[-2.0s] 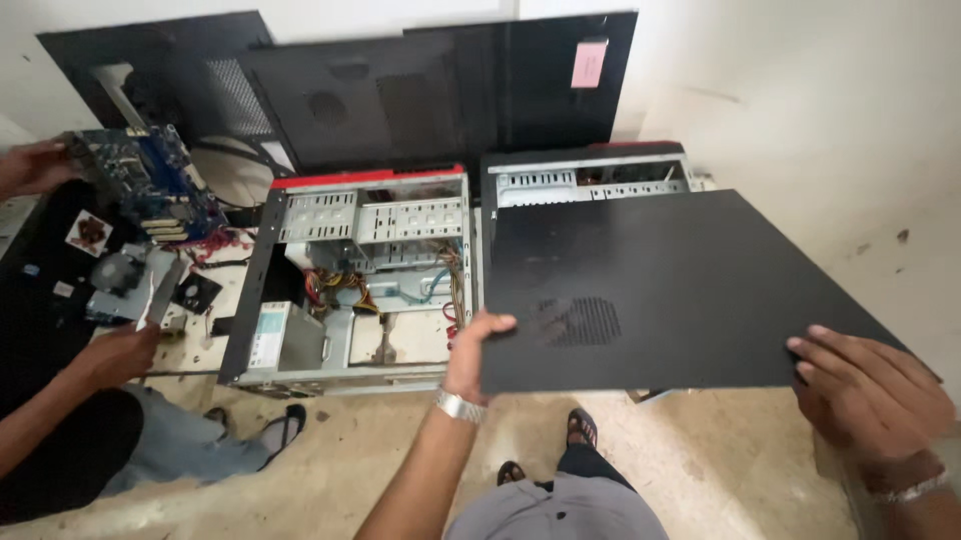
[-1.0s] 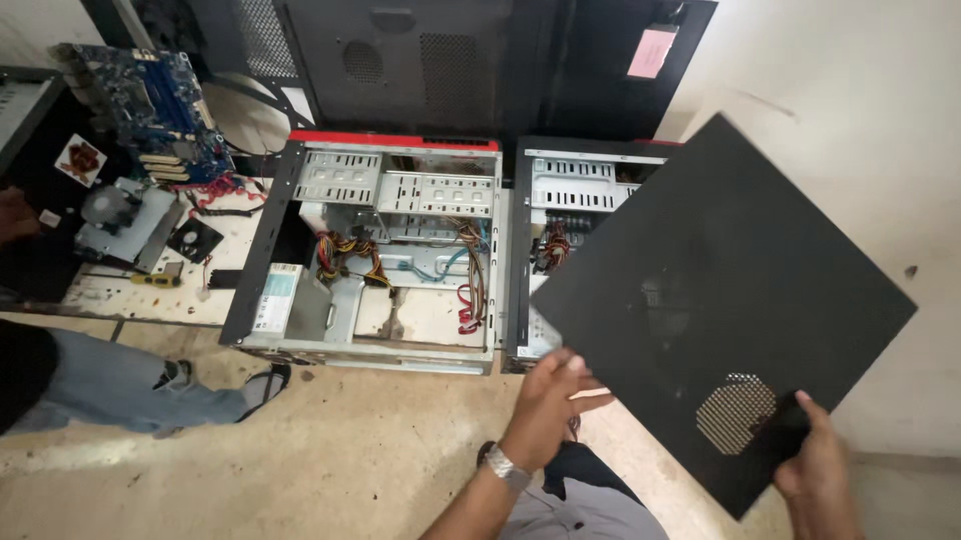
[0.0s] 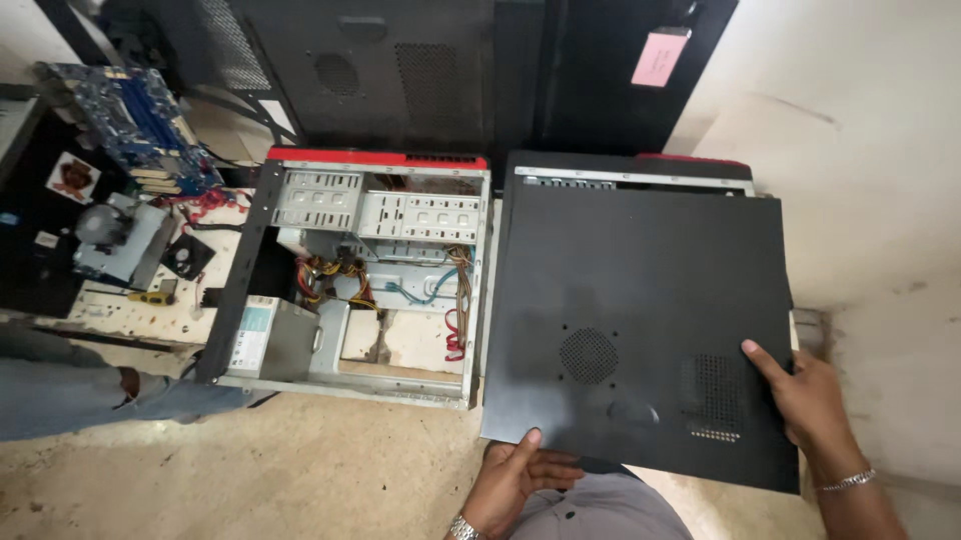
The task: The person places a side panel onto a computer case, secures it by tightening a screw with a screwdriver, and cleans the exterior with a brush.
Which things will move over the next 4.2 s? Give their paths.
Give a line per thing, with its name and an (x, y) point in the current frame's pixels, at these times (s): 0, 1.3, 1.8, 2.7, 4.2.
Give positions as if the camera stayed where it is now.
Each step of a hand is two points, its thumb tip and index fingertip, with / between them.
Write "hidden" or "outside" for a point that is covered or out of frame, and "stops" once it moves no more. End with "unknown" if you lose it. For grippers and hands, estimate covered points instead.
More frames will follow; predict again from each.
black vented side panel: (641, 322) (645, 306) (641, 292) stops
left hand: (540, 428)/(570, 464) (544, 397)/(581, 434) (552, 397)/(590, 436) (565, 359)/(525, 302) (494, 412)/(511, 352)
right hand: (749, 345)/(754, 349) (744, 339)/(782, 316) (745, 337)/(785, 310) (554, 359)/(566, 343) (539, 414)/(534, 347)

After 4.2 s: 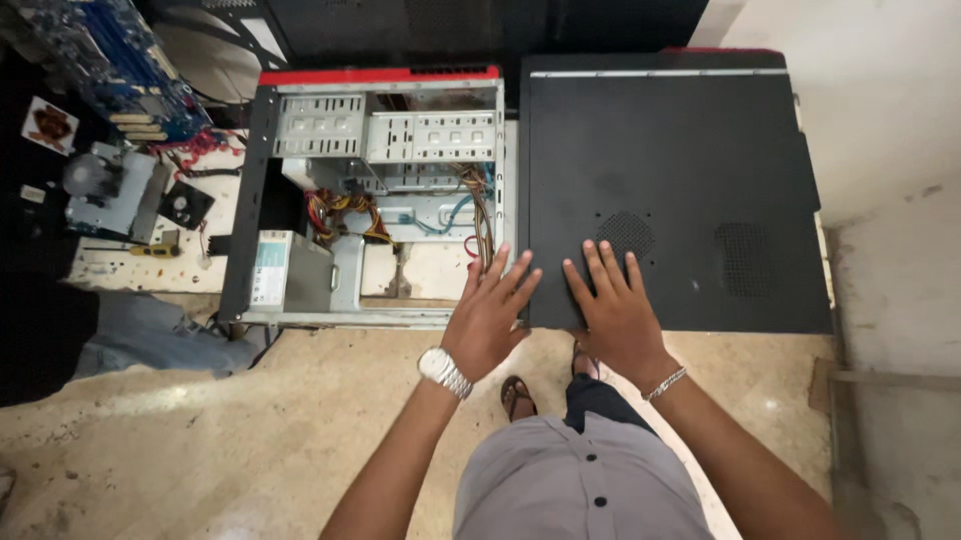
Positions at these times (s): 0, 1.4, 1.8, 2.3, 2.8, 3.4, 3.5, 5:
black vented side panel: (673, 195) (669, 202) (664, 197) (671, 198) (669, 203) (649, 208) (650, 202) (666, 182)
left hand: (525, 333)/(540, 271) (633, 99)/(585, 48) (626, 93)/(586, 50) (653, 79)/(604, 46) (659, 73)/(607, 50) (730, 87)/(683, 43) (737, 82)/(684, 40) (604, 312)/(559, 254)
right hand: (570, 333)/(564, 264) (558, 343)/(567, 276) (549, 332)/(567, 276) (553, 346)/(570, 273) (709, 291)/(728, 265) (744, 286)/(756, 264) (749, 282)/(758, 264) (667, 263)/(687, 221)

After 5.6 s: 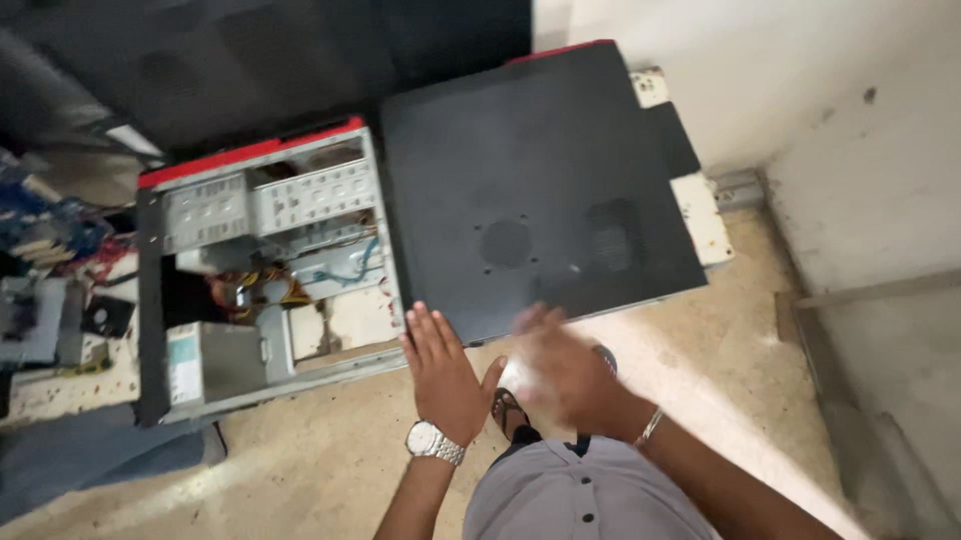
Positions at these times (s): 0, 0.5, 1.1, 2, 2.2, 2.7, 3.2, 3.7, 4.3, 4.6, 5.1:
black vented side panel: (538, 192) (528, 197) (518, 196) stops
black-handled screwdriver: hidden (678, 210) (683, 214) (795, 192) (806, 289) (711, 388) (740, 428) (786, 406) (764, 343) (750, 339) (726, 348)
small metal screw: hidden hidden hidden hidden hidden hidden (661, 344) (690, 339) (667, 308) (668, 300) (668, 300)
left hand: (510, 359)/(438, 315) (628, 316)/(592, 246) (626, 319)/(598, 244) (670, 302)/(643, 251) (699, 325)/(712, 342) (640, 377)/(648, 384) (655, 333)/(666, 339) (689, 337)/(697, 344) (663, 311)/(673, 306) (663, 306)/(673, 301) (678, 315)/(685, 311)
right hand: (514, 388)/(508, 345) (731, 309)/(725, 297) (657, 248)/(656, 235) (734, 220)/(733, 225) (726, 322)/(717, 322) (656, 386)/(653, 376) (702, 453)/(707, 430) (732, 439)/(740, 417) (723, 388)/(714, 369) (719, 384)/(710, 365) (711, 376)/(687, 375)

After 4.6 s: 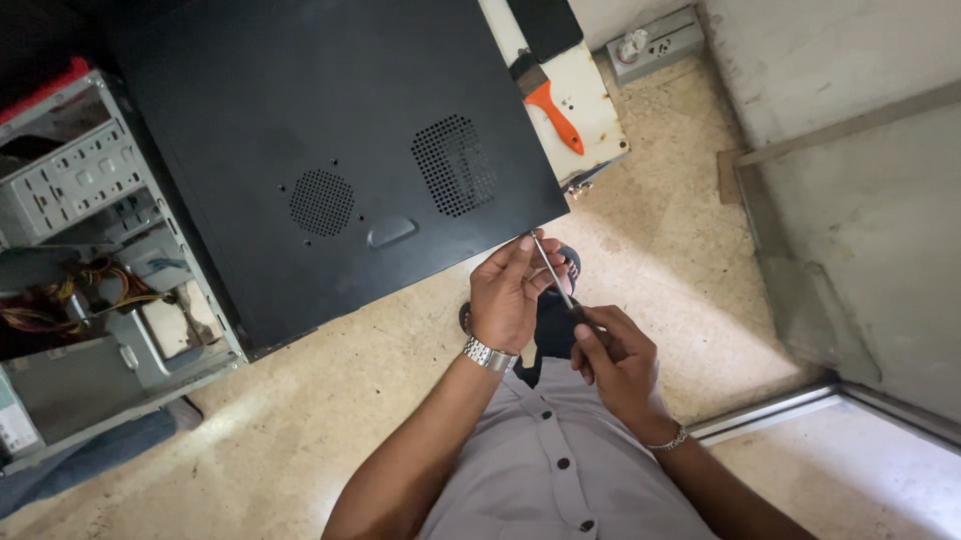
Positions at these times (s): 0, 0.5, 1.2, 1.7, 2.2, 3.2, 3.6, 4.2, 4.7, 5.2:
black-handled screwdriver: (574, 306) (568, 307) (572, 303) (570, 307) (565, 309) (563, 302) (648, 292) (561, 106) (626, 216) (429, 384)
left hand: (527, 243)/(540, 232) (543, 251)/(553, 243) (558, 246)/(554, 242) (553, 248)/(551, 248) (554, 243)/(548, 243) (553, 238)/(549, 246) (536, 241)/(545, 254) (538, 257)/(542, 261) (537, 269)/(553, 267) (403, 363)/(407, 359)
right hand: (586, 326)/(577, 305) (585, 312)/(563, 313) (567, 341)/(569, 328) (602, 316)/(574, 318) (585, 334)/(565, 335) (563, 331)/(563, 347) (629, 296)/(647, 296) (569, 114)/(566, 107) (592, 198)/(606, 212) (403, 392)/(399, 364)

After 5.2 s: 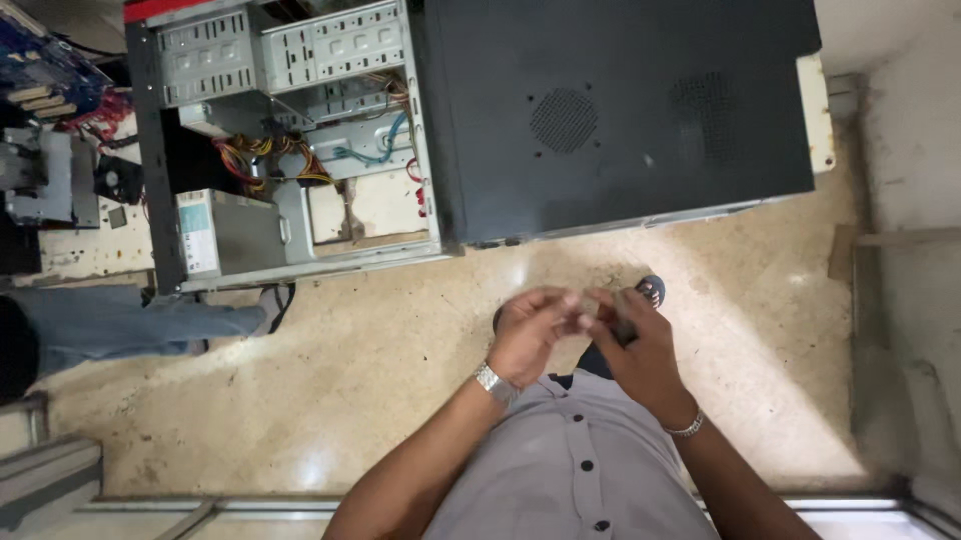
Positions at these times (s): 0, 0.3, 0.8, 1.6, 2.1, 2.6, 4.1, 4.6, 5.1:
black-handled screwdriver: (616, 318) (560, 328) (563, 339) (538, 319) (532, 311) (527, 312) (524, 311) (530, 315) (526, 320)
small metal screw: hidden (531, 257) (532, 265) (518, 243) (515, 238) (514, 237) (509, 237) (514, 232) (517, 240)
left hand: (575, 298)/(576, 296) (525, 260)/(533, 256) (525, 267)/(539, 262) (511, 242)/(527, 238) (509, 238)/(525, 236) (522, 252)/(527, 251) (527, 257)/(538, 255) (540, 309)/(552, 303) (549, 319)/(542, 307)
right hand: (583, 319)/(590, 291) (556, 353)/(567, 320) (570, 370)/(567, 345) (534, 338)/(540, 314) (532, 328)/(533, 307) (540, 331)/(524, 333) (531, 327)/(511, 327) (541, 308)/(512, 325) (521, 359)/(535, 349)

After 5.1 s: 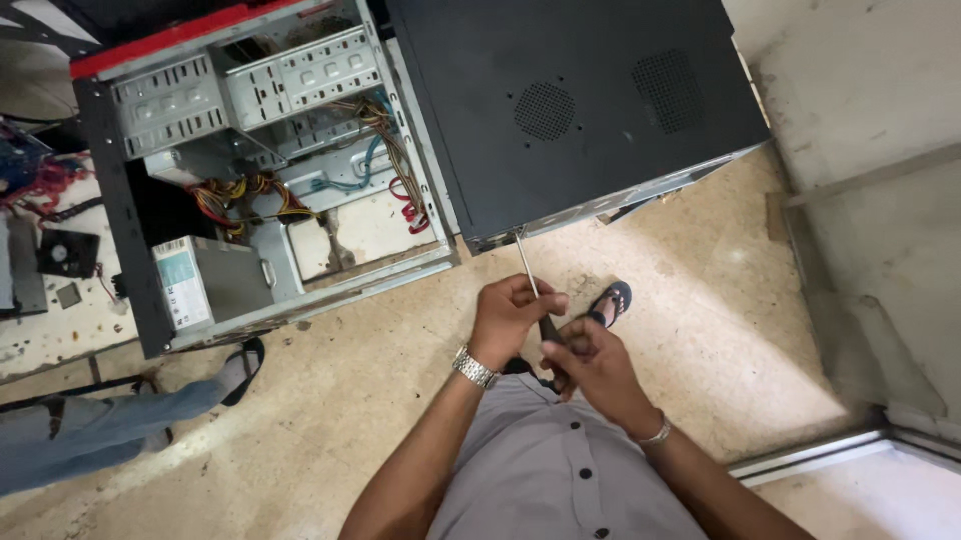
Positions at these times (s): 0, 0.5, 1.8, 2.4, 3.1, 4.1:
black vented side panel: (574, 81) (574, 81) (574, 81) (558, 72) (567, 55) (576, 63)
black computer case with red trim: (574, 93) (574, 93) (574, 93) (558, 79) (562, 55) (568, 66)
black-handled screwdriver: (541, 309) (545, 307) (546, 304) (811, 152) (804, 16) outside
left hand: (566, 299)/(555, 291) (561, 299)/(548, 288) (572, 286)/(563, 277) (454, 260)/(484, 253) (469, 277)/(486, 236) (459, 250)/(478, 228)
right hand: (546, 347)/(555, 336) (545, 339)/(542, 325) (556, 304)/(553, 337) (785, 150)/(787, 150) (765, 50)/(757, 71) outside

